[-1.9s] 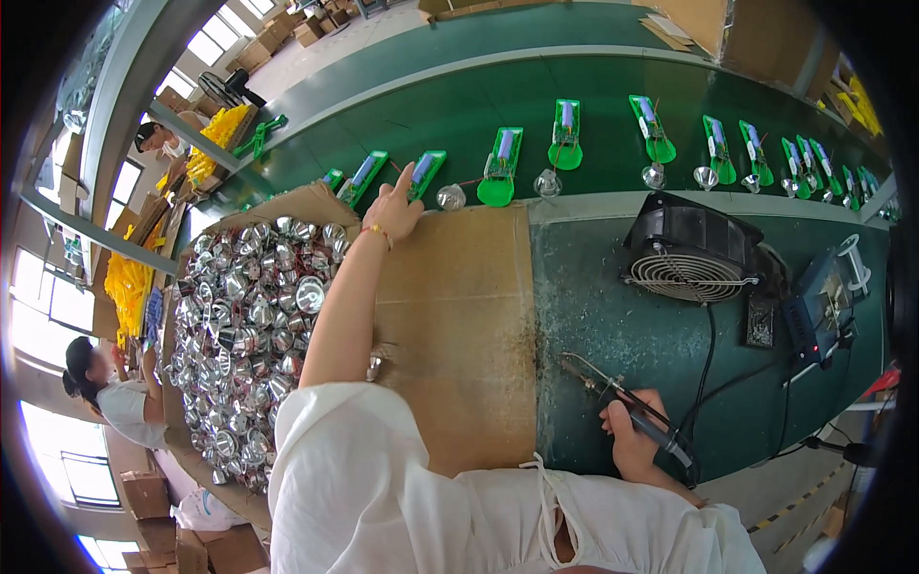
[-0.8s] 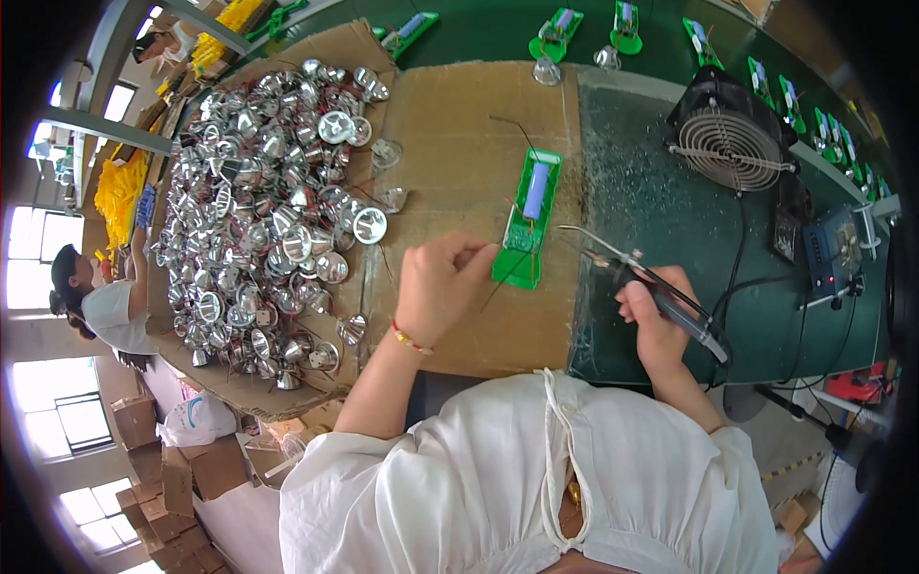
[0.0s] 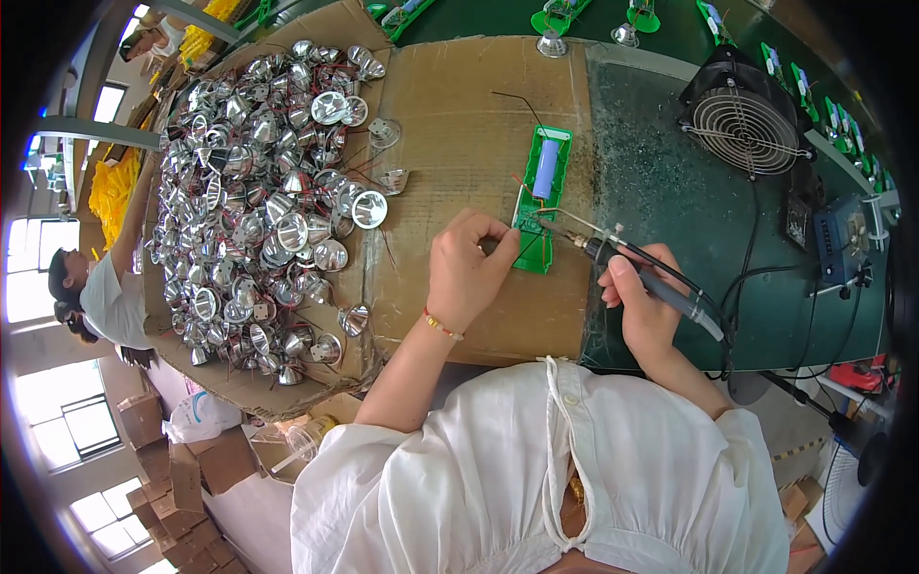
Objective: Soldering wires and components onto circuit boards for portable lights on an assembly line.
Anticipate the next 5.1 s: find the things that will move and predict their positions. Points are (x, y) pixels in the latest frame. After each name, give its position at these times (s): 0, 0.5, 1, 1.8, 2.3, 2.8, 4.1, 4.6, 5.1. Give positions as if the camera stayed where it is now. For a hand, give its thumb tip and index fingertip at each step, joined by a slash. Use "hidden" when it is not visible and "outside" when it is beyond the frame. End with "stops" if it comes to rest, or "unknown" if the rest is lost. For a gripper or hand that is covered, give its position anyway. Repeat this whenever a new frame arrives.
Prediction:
soldering iron with solder feeder: (642, 277) (656, 287) (657, 289) (647, 294) (676, 278) (700, 259) (656, 256) (654, 268) (688, 276)
green light housing with battery: (541, 198) (541, 198) (541, 198) (541, 198) (552, 198) (550, 194) outside stops
green light housing with battery: (405, 14) (405, 14) (405, 14) (405, 14) (405, 14) (405, 14) (473, 105) (527, 177) (527, 177)
silver reflector cup with wires: hidden hidden (484, 273) (500, 292) (496, 298) (501, 290) (517, 18) stops
silver reflector cup with wires: hidden hidden hidden hidden hidden hidden hidden (383, 201) (458, 217)
left hand: (512, 233)/(505, 237) (512, 231)/(502, 237) (486, 269)/(490, 243) (522, 245)/(513, 245) (530, 242)/(520, 241) (520, 239)/(514, 235) (437, 111)/(426, 87) (402, 230)/(389, 194) (433, 233)/(418, 252)
right hand: (614, 259)/(621, 257) (631, 268)/(637, 261) (634, 271)/(638, 264) (614, 274)/(623, 270) (657, 260)/(660, 255) (683, 242)/(682, 238) (638, 239)/(641, 243) (635, 249)/(637, 247) (668, 250)/(670, 246)

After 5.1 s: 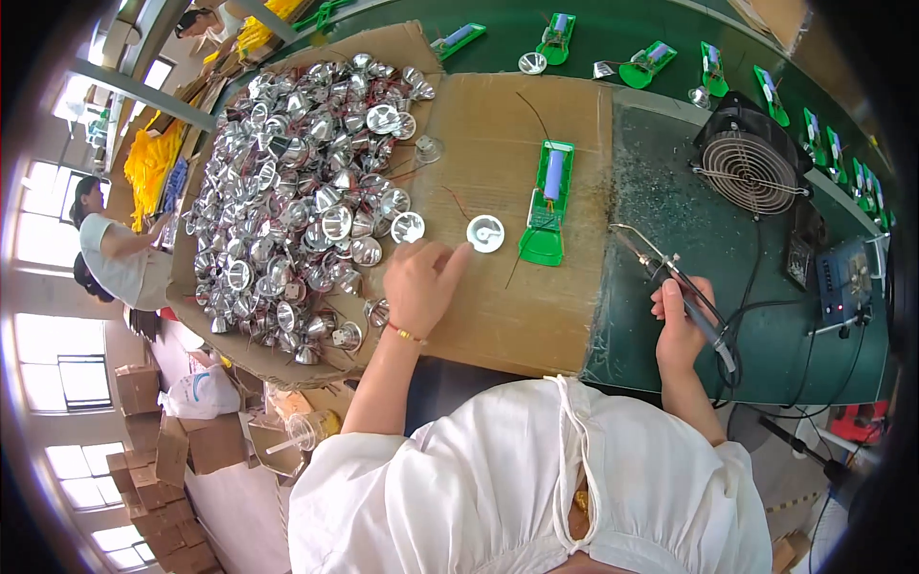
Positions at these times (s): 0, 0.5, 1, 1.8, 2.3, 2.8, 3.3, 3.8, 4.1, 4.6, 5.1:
soldering iron with solder feeder: (686, 303) (684, 306) (671, 303) (644, 281) (656, 280) (655, 286) (651, 284) (665, 287) (673, 291) (708, 291) (688, 295)
green light housing with battery: (549, 202) (549, 202) (549, 202) (549, 202) (549, 202) (549, 202) (549, 202) (549, 202) (547, 201) (556, 161) (563, 36)
silver reflector cup with wires: (485, 232) hidden hidden hidden hidden hidden hidden hidden hidden (533, 242) (538, 69)
left hand: (462, 243)/(446, 259) (497, 220)/(487, 218) (512, 229)/(507, 227) (533, 230)/(525, 235) (533, 228)/(525, 234) (530, 227)/(524, 226) (539, 237)/(532, 238) (542, 233)/(532, 235) (545, 234)/(535, 236) (539, 199)/(534, 200) (538, 42)/(533, 42)
right hand: (670, 277)/(672, 275) (662, 282)/(667, 280) (645, 284)/(653, 280) (611, 258)/(618, 258) (628, 258)/(635, 259) (626, 266)/(633, 264) (618, 264)/(626, 264) (634, 264)/(643, 263) (656, 270)/(660, 269) (688, 265)/(688, 267) (670, 277)/(677, 279)

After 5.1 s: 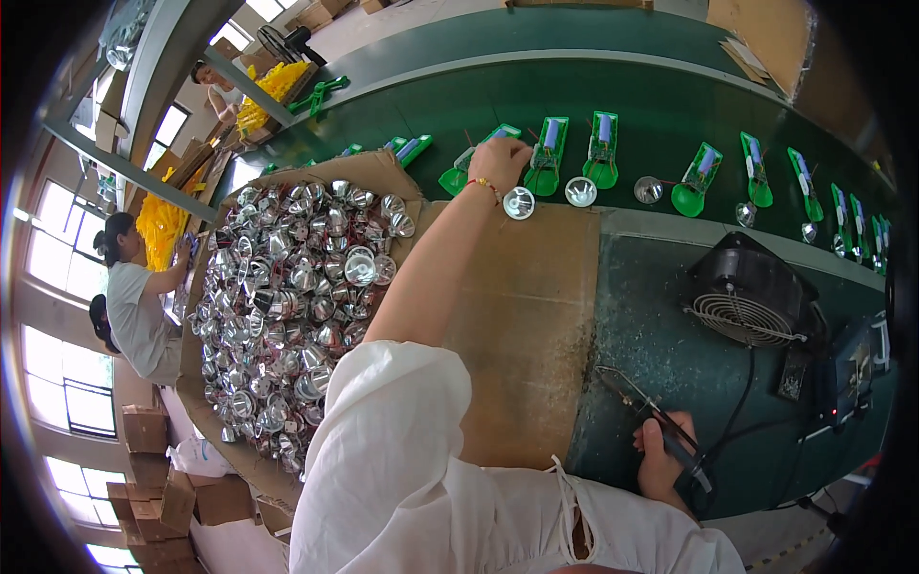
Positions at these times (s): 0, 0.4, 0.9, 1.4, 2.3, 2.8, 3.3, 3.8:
soldering iron with solder feeder: (665, 435) (675, 422) (682, 416) (683, 422) (674, 432) (616, 479) (603, 469) (602, 465)
green light housing with battery: (547, 155) (567, 179) stops
green light housing with battery: (471, 161) (489, 161) (526, 375) (522, 383) stops
silver reflector cup with wires: (399, 364) (399, 364) (399, 364) (409, 359) (404, 362) (465, 455) hidden hidden
left hand: (525, 150)/(520, 149) (493, 189)/(476, 154) (528, 408)/(505, 355) (443, 388)/(418, 354) (431, 377)/(428, 364) (485, 417)/(484, 410) (496, 404)/(488, 407) (498, 404)/(489, 409)
right hand: (647, 419)/(656, 417) (660, 410)/(665, 408) (671, 397)/(669, 397) (669, 397)/(665, 401) (658, 410)/(659, 408) (590, 463)/(604, 454) (573, 453)/(587, 447) (571, 447)/(583, 444)

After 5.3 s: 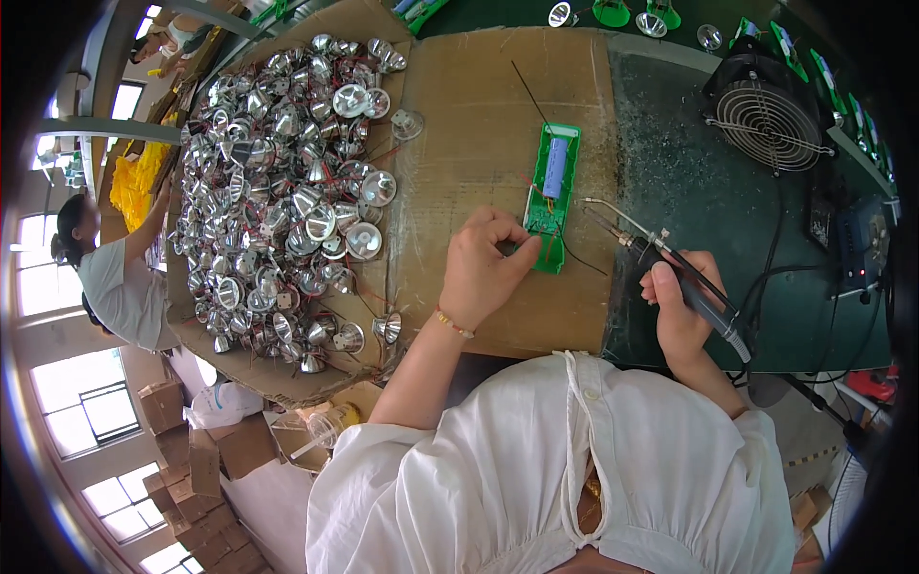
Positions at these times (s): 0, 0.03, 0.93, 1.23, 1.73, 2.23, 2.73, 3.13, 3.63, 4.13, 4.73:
soldering iron with solder feeder: (685, 290) (686, 288) (704, 269) (705, 267) (706, 267) (708, 266) (709, 251) (722, 253) (716, 255) (674, 276) (662, 268)
green light housing with battery: (550, 197) (548, 198) outside stops
green light housing with battery: (427, 11) (427, 11) (427, 11) (427, 11) (427, 11) outside (515, 94) (555, 183) stops
green light housing with battery: hidden hidden hidden outside outside (432, 4) (452, 88) (470, 152) stops
left hand: (528, 241)/(521, 240) (527, 242)/(521, 241) outside (402, 26)/(401, 30) (440, 25)/(435, 23) (453, 24)/(447, 27) (473, 140)/(471, 139) (455, 204)/(436, 187) (334, 145)/(332, 147) (524, 235)/(521, 238) (531, 223)/(524, 231)
right hand: (653, 265)/(664, 258) (655, 265)/(666, 259) (687, 258)/(694, 257) (690, 258)/(697, 259) (693, 255)/(697, 254) (695, 254)/(700, 251) (699, 234)/(699, 234) (705, 233)/(706, 234) (701, 235)/(700, 236) (643, 264)/(655, 249) (625, 248)/(636, 247)

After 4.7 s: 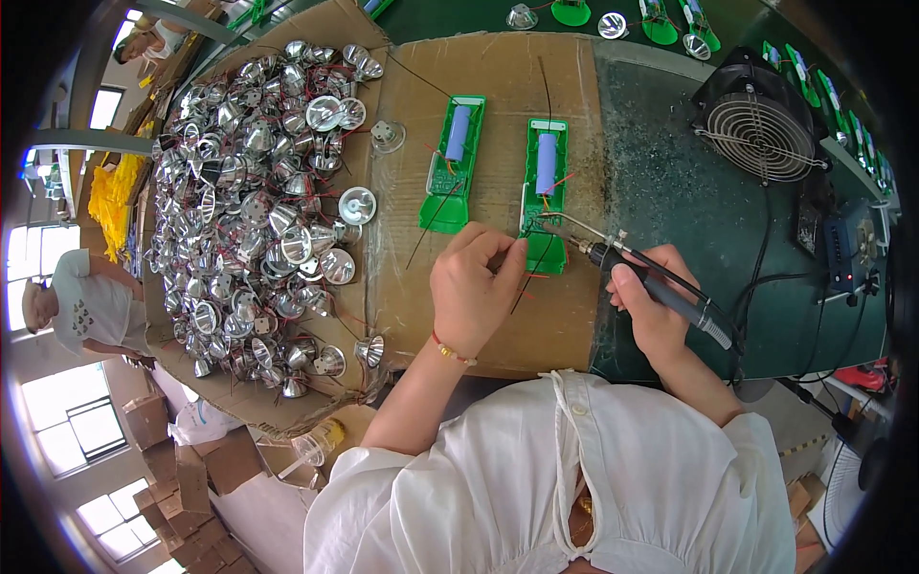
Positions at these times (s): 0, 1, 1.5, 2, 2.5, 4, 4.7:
soldering iron with solder feeder: (655, 287) (676, 293) (686, 295) (688, 302) (685, 309) (675, 305) (697, 296)
silver reflector cup with wires: hidden (524, 301) (517, 298) (500, 316) (511, 309) (519, 321) (523, 317)
left hand: (518, 240)/(511, 248) (454, 265)/(446, 242) (546, 335)/(555, 281) (483, 298)/(476, 284) (529, 313)/(529, 306) (533, 256)/(520, 258) (524, 260)/(504, 270)

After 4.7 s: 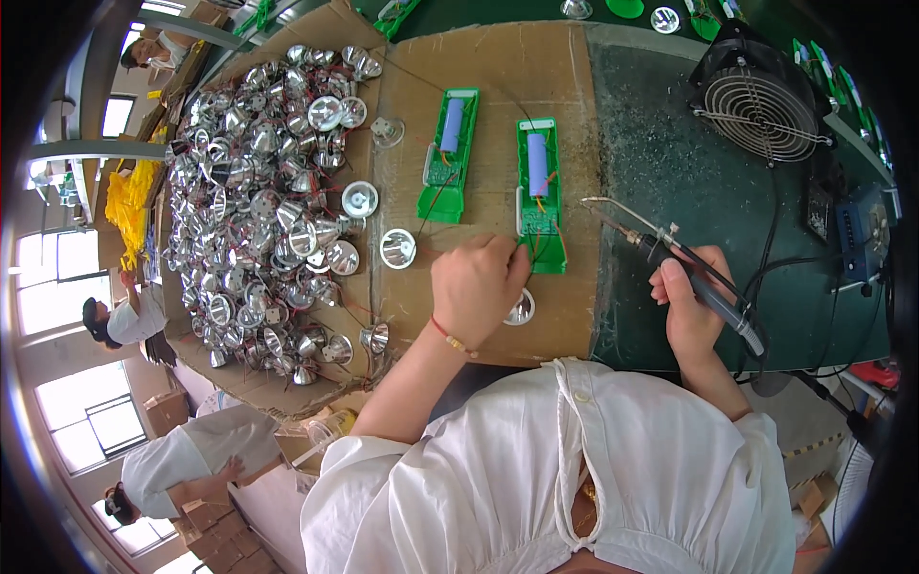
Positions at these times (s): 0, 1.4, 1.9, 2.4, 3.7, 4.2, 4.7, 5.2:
soldering iron with solder feeder: (696, 284) (719, 281) (678, 322) (656, 310) (671, 315) (673, 301) (671, 329) (666, 323)
green light housing with battery: (540, 195) (534, 6) (534, 6) (534, 6) (534, 6) (534, 6) (534, 6) hidden
silver reflector cup with wires: (518, 306) (517, 26) (517, 26) (517, 26) (517, 26) (517, 26) (517, 26) hidden
silver reflector cup with wires: (398, 248) (398, 247) (493, 303) hidden hidden hidden hidden hidden
left hand: (522, 250)/(503, 261) (399, 254)/(404, 217) (500, 260)/(499, 261) (523, 255)/(518, 263) (522, 252)/(515, 260) (513, 241)/(515, 243) (533, 260)/(526, 263) (539, 264)/(530, 268)
right hand: (667, 261)/(674, 254) (699, 256)/(701, 251) (643, 304)/(654, 293) (620, 292)/(630, 287) (639, 294)/(650, 283) (651, 282)/(656, 278) (636, 304)/(646, 295) (634, 301)/(643, 291)

